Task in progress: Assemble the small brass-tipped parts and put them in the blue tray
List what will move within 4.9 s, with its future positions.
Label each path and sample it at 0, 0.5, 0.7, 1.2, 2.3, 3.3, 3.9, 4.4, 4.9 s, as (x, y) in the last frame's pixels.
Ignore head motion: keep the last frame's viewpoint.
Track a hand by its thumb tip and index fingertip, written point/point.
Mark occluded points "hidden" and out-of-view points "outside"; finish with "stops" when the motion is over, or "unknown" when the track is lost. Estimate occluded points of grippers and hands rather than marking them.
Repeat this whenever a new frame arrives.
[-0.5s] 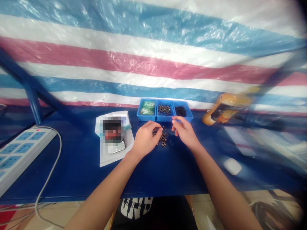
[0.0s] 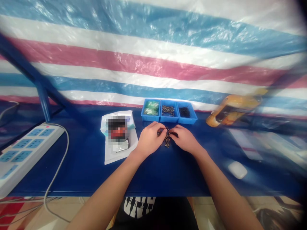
right hand: (171, 134)/(168, 134) (171, 133)/(167, 131) (170, 133)/(167, 130) (178, 124)/(174, 129) (170, 132)/(166, 132) (168, 134)/(167, 134) (175, 125)/(177, 118) (170, 130)/(166, 126) (172, 130)/(169, 128)

